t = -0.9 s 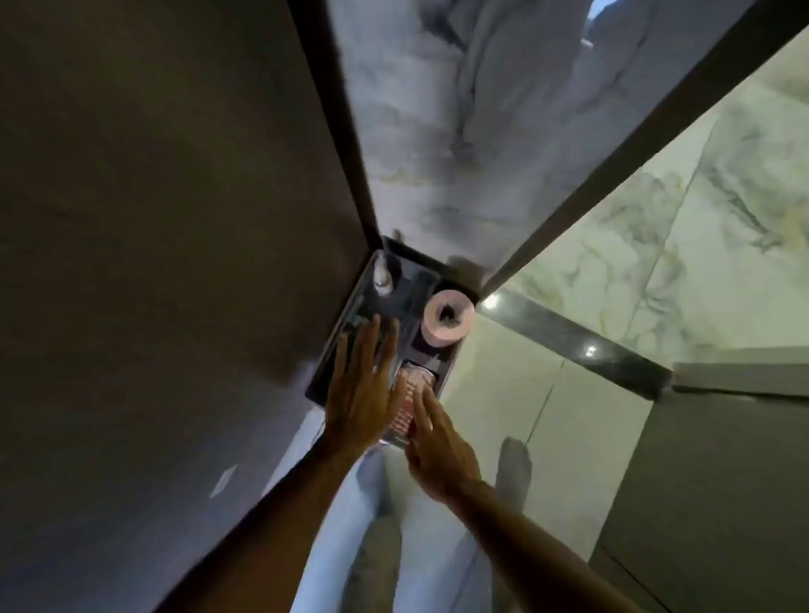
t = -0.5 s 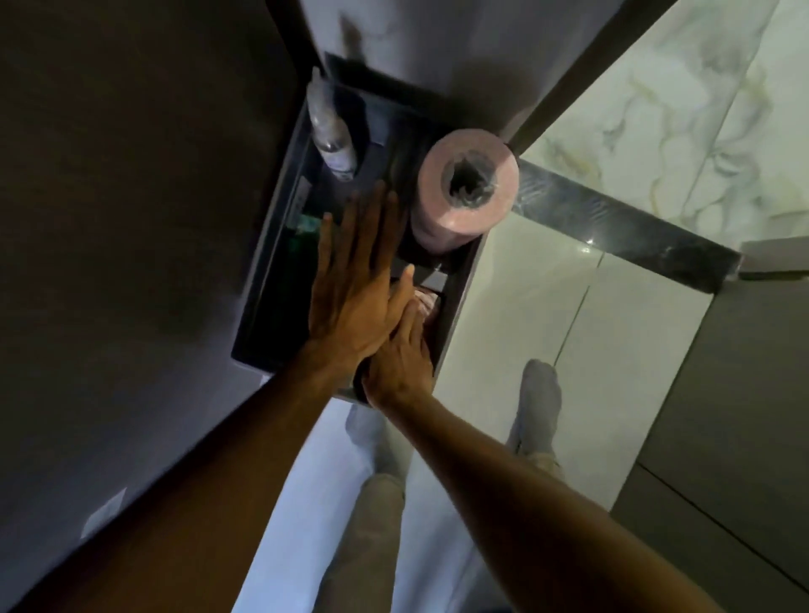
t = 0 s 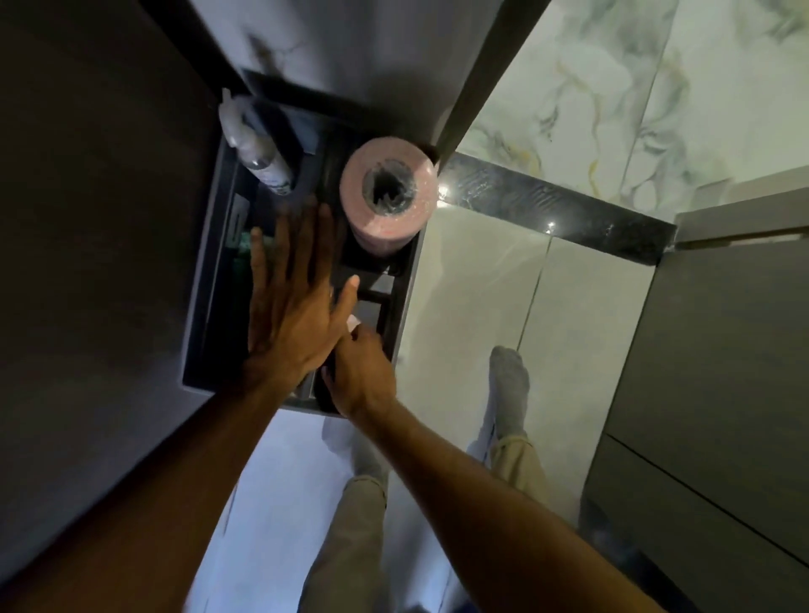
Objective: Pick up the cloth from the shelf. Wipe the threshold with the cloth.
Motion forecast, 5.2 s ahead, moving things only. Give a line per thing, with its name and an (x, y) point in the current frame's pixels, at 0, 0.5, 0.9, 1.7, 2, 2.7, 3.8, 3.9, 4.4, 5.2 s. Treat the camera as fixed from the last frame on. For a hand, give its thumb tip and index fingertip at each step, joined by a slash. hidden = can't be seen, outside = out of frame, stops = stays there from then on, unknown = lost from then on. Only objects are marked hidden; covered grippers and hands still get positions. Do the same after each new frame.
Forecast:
red and white striped cloth: (353, 327) (555, 395) (568, 246) (481, 180) (506, 189) (465, 170) (467, 192) (498, 199) (540, 232) (590, 228)
left hand: (355, 281)/(317, 211) (522, 360)/(520, 291) (539, 284)/(516, 258) (461, 250)/(452, 227) (459, 252)/(451, 226) (458, 245)/(441, 223) (457, 246)/(443, 223) (458, 247)/(443, 223) (465, 254)/(453, 226) (527, 265)/(525, 236)
right hand: (321, 365)/(335, 324) (555, 378)/(533, 375) (564, 246)/(564, 237) (469, 203)/(478, 173) (490, 205)/(504, 177) (454, 192)/(463, 160) (461, 215)/(465, 182) (485, 222)/(495, 190) (523, 250)/(544, 219) (576, 242)/(596, 219)

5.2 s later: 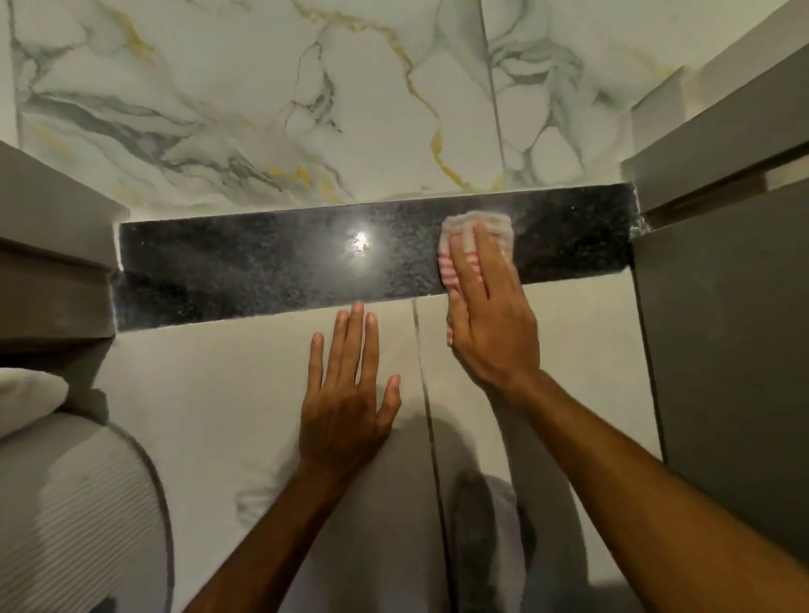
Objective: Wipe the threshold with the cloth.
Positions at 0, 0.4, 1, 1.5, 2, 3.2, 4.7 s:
red and white striped cloth: (474, 253) (543, 200) (513, 232) (476, 242) (409, 212) (223, 219) (194, 266)
left hand: (390, 370)/(364, 317) (395, 369)/(372, 314) (386, 364)/(354, 313) (386, 366)/(357, 313) (361, 366)/(332, 316) (256, 389)/(217, 348) (251, 403)/(190, 365)
right hand: (461, 289)/(477, 234) (513, 222)/(545, 176) (493, 268)/(518, 217) (465, 286)/(478, 228) (391, 255)/(402, 195) (224, 273)/(210, 212) (202, 313)/(177, 251)

